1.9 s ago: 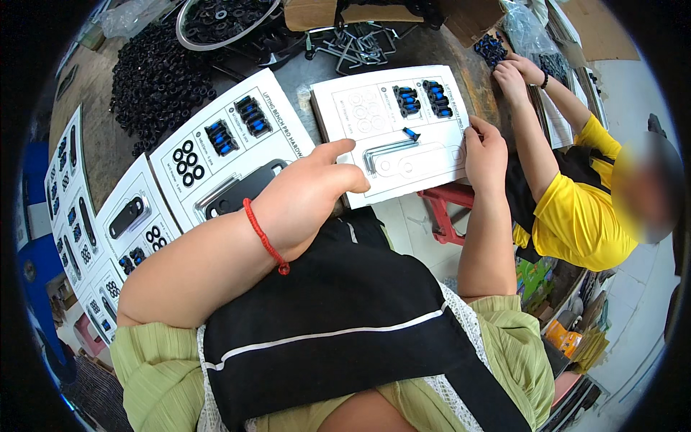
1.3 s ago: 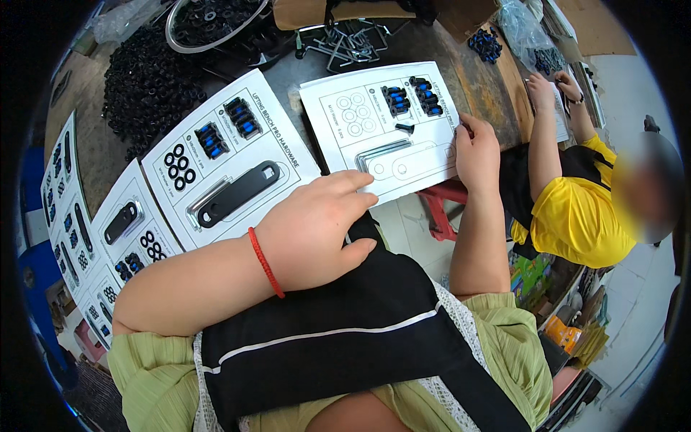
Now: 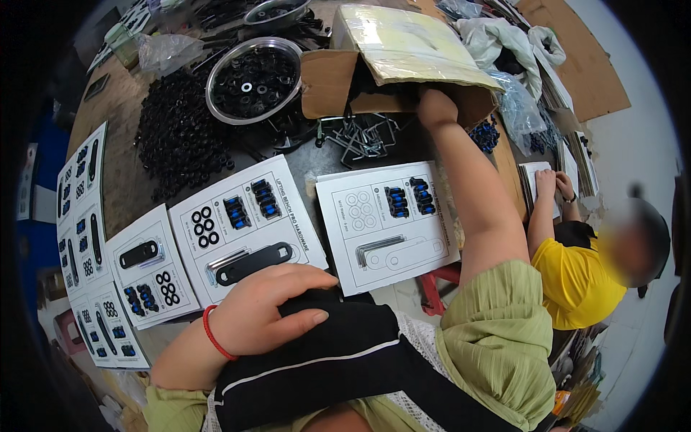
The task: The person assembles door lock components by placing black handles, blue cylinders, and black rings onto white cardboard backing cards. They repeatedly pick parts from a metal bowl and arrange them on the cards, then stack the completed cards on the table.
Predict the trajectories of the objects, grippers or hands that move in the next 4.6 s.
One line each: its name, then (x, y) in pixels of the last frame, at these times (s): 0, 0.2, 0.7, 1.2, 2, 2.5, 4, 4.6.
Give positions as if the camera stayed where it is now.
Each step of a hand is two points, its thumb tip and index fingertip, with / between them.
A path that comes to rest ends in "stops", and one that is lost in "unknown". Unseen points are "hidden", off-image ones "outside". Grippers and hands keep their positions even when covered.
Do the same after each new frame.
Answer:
flat black handle: hidden hidden (410, 135) (307, 261) (328, 276) (428, 254) (398, 246) (403, 246)
left hand: (319, 321)/(333, 284) (325, 313)/(335, 279) (324, 259)/(320, 211) (242, 259)/(273, 242) (317, 297)/(320, 273) (347, 291)/(365, 255) (347, 286)/(355, 271) (289, 277)/(273, 245)
right hand: (419, 101)/(420, 97) (415, 112)/(419, 103) (452, 153)/(445, 147) (352, 259)/(342, 245) (344, 276)/(338, 272) (408, 270)/(425, 236) (419, 250)/(409, 235) (428, 254)/(420, 225)

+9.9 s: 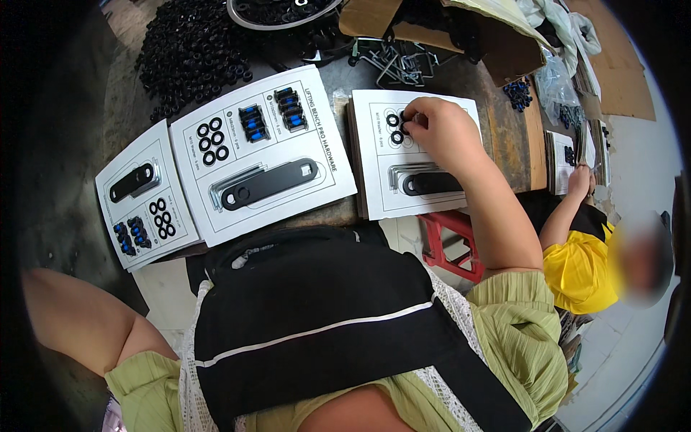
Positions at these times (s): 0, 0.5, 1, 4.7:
right hand: (409, 127)/(410, 118) (399, 126)/(398, 116) (306, 8)/(301, 7) (455, 154)/(465, 111)

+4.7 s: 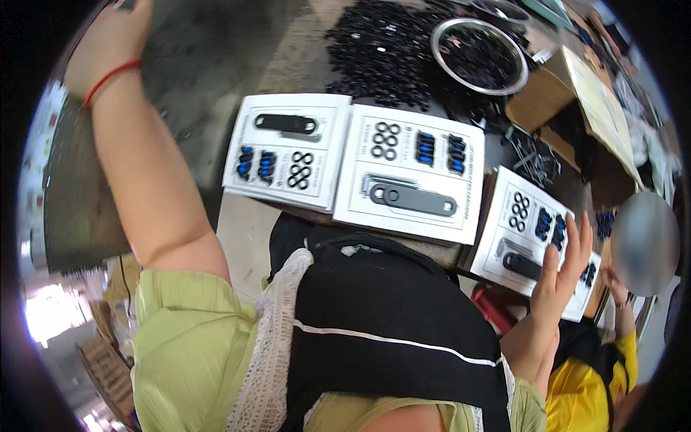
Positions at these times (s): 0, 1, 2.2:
large perforated metal sheet: hidden (191, 105) (197, 118)
right hand: (553, 245)/(569, 216) (497, 196)/(512, 170) (485, 181)/(487, 147)

